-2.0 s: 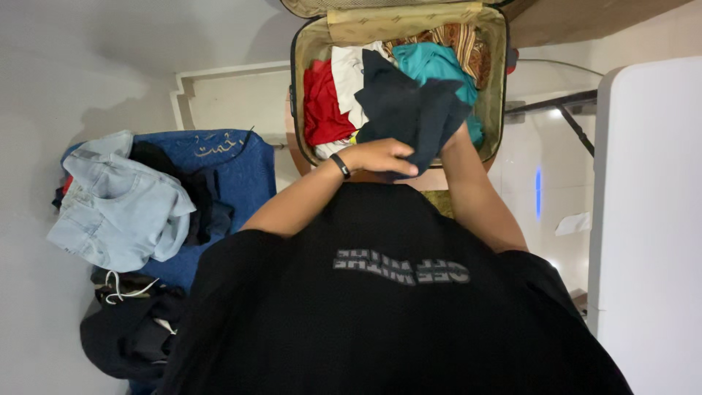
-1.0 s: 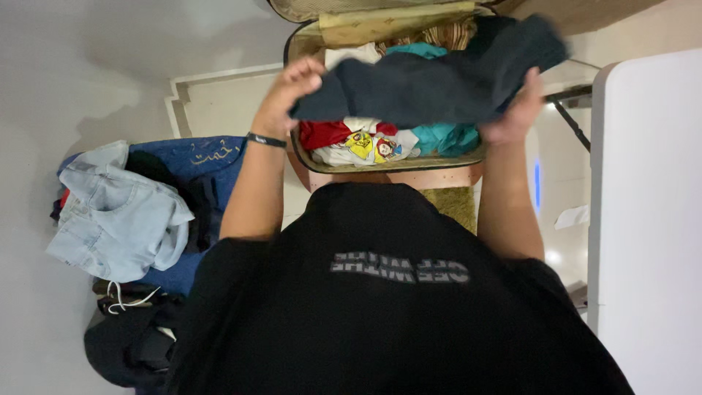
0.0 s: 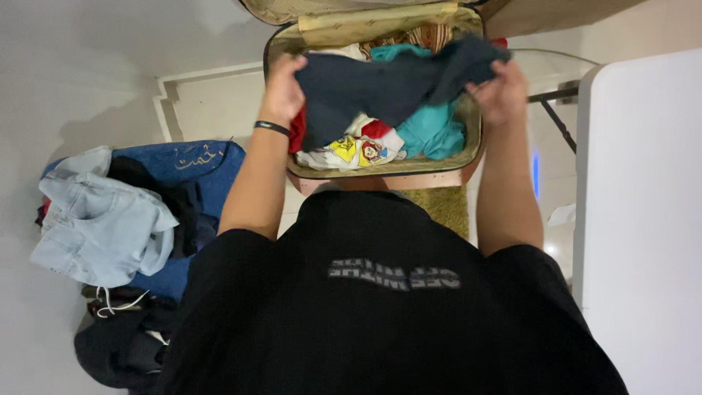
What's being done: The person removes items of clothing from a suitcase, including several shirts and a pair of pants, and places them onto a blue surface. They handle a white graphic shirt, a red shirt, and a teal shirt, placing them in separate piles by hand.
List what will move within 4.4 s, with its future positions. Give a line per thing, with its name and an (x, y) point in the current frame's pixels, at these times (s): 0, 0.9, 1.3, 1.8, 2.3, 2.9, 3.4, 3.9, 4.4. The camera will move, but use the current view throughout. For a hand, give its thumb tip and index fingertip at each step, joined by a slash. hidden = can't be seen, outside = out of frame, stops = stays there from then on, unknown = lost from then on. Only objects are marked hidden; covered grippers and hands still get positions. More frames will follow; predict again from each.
dark navy shirt: (386, 86) (370, 121) (377, 144) (381, 107) (349, 117) (287, 150) (255, 193) (237, 244) (201, 308)
left hand: (303, 64)/(301, 56) (315, 117)/(324, 118) (339, 142)/(345, 143) (303, 115)/(321, 94) (275, 126)/(294, 87) (211, 173)/(225, 133) (186, 223)/(198, 182) (182, 301)/(178, 253) (174, 373)/(155, 333)
right hand: (494, 68)/(491, 52) (425, 126)/(426, 118) (423, 132)/(409, 137) (455, 94)/(434, 81) (417, 95)/(393, 86) (356, 124)/(333, 112) (314, 163)/(291, 153) (276, 195)/(252, 188) (215, 253)/(197, 252)

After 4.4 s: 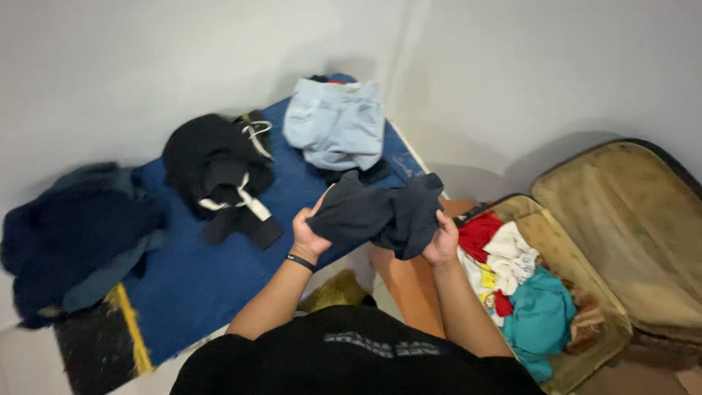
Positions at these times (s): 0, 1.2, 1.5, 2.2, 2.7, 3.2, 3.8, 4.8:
dark navy shirt: (376, 215) (92, 243) (68, 259) outside outside outside outside (57, 232)
left hand: (311, 211)/(336, 185) (80, 286)/(99, 249) (60, 306)/(76, 268) outside outside (29, 249)/outside (36, 250)/(1, 243) (302, 255)/(307, 246)
right hand: (439, 212)/(419, 198) (213, 194)/(196, 194) (185, 203)/(171, 204) (43, 186)/(31, 187) (52, 223)/(49, 192) (36, 240)/(34, 206) (80, 238)/(71, 211) (359, 277)/(360, 268)

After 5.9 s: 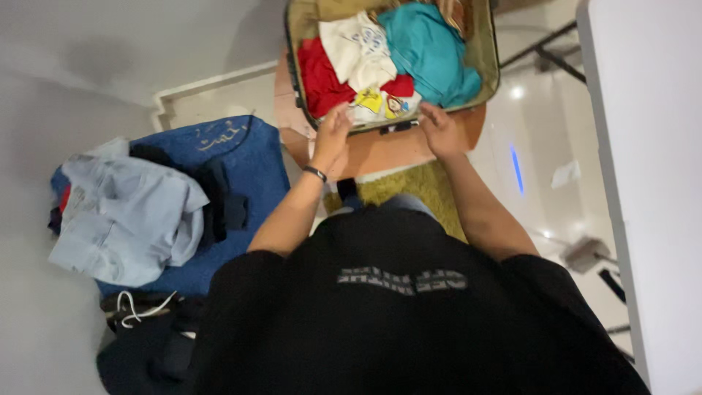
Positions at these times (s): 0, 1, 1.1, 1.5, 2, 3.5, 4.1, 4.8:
white shirt with blue print: (358, 50) (361, 47) (367, 49) (385, 59) (385, 69) (378, 44) (384, 40) (403, 56)
left hand: (350, 121)/(348, 107) (386, 65)/(378, 60) (397, 62)/(393, 60) (403, 73)/(406, 76) (347, 32)/(351, 33) (344, 13)/outside (328, 55)/(325, 50) (396, 88)/(415, 86)
right hand: (422, 119)/(423, 108) (430, 90)/(427, 83) (429, 83)/(424, 81) (422, 50)/(412, 42) (435, 48)/(429, 44) (425, 6)/(422, 4) (465, 61)/(462, 51) (417, 36)/(404, 51)

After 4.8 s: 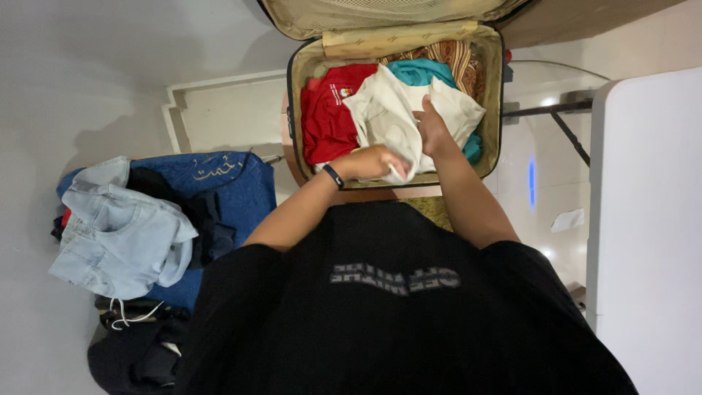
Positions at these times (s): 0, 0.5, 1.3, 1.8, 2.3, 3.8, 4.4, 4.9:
white shirt with blue print: (404, 118) (404, 133) (400, 119) (384, 123) (407, 130) (255, 260) (225, 308) (211, 387)
left hand: (383, 170)/(402, 172) (353, 144)/(340, 142) (308, 84)/(315, 77) (337, 135)/(326, 125) (340, 131)/(347, 122) (255, 245)/(262, 218) (229, 312)/(227, 289) (232, 372)/(219, 355)
right hand: (419, 106)/(405, 115) (423, 164)/(437, 177) (478, 124)/(472, 99) (440, 153)/(456, 148) (473, 137)/(456, 119) (305, 190)/(290, 193) (257, 220)/(240, 215) (223, 284)/(207, 284)

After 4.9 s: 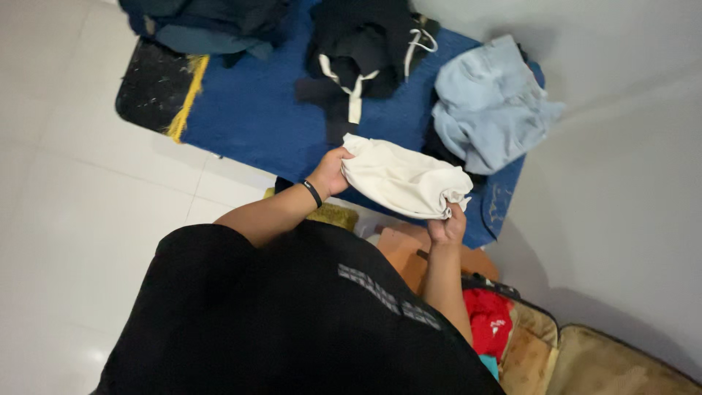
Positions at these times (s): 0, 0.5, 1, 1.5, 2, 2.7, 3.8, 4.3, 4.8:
white shirt with blue print: (404, 179) (330, 126) (236, 31) outside outside outside outside stops
left hand: (353, 154)/(371, 146) (255, 97)/(271, 87) outside outside outside outside (381, 153)/(396, 134) (440, 248)/(460, 239) (474, 313)/(494, 317)
right hand: (446, 201)/(447, 181) (356, 123)/(352, 110) outside outside outside outside (412, 178)/(436, 162) (448, 295)/(475, 295) (455, 357)/(477, 370)

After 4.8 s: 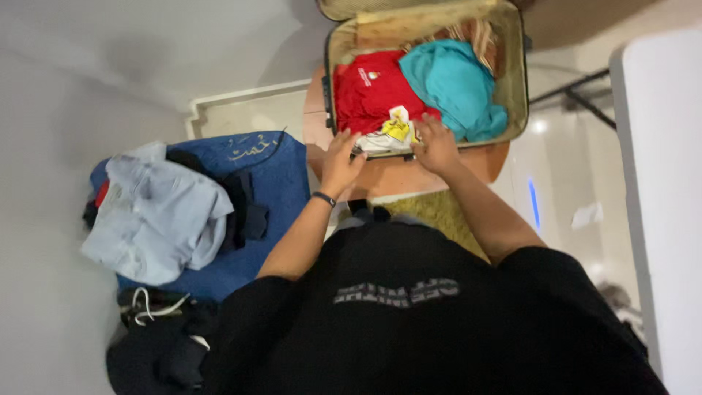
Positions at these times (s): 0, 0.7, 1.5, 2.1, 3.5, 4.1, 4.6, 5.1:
white shirt with yellow cartoon graphic: (392, 131) (406, 133) (404, 97) (433, 89) (462, 18) (417, 102) (408, 98) (402, 108)
left hand: (363, 156)/(356, 133) (397, 127)/(396, 122) (398, 64)/(398, 64) (385, 126)/(385, 126) outside (343, 145)/(333, 147) (322, 136)/(318, 133) (327, 149)/(320, 147)
right hand: (414, 146)/(416, 121) (435, 140)/(436, 123) (437, 100)/(429, 93) (498, 45)/(499, 48) (588, 1)/(593, 5) (488, 79)/(495, 69) (488, 40)/(486, 38) (486, 85)/(482, 89)

